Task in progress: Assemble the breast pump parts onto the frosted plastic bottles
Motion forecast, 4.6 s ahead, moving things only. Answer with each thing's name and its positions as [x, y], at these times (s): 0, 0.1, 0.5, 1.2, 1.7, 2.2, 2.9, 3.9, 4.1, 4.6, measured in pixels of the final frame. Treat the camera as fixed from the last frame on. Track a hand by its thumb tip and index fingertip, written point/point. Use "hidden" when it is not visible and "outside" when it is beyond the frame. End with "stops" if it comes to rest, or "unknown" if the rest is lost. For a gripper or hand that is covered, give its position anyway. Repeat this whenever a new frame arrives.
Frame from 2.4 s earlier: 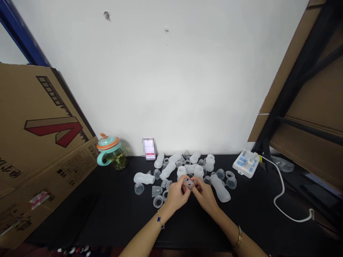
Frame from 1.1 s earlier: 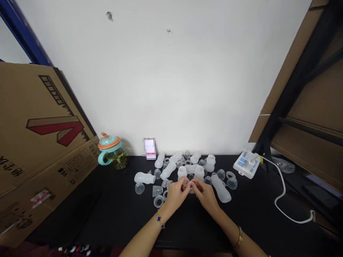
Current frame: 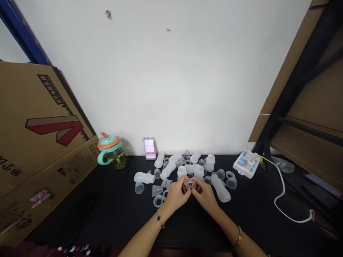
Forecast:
left hand: [190, 187]/[191, 183] [190, 187]/[190, 182] [189, 185]/[190, 183] [190, 183]/[190, 183] [189, 184]/[190, 182] [186, 183]/[188, 182] [182, 179]/[180, 170] [185, 178]/[180, 169] [186, 178]/[180, 170] [187, 179]/[182, 171]
right hand: [192, 186]/[188, 182] [192, 186]/[188, 182] [192, 183]/[188, 181] [192, 184]/[189, 182] [192, 185]/[188, 182] [192, 181]/[189, 179] [196, 178]/[194, 177] [196, 177]/[195, 178] stops

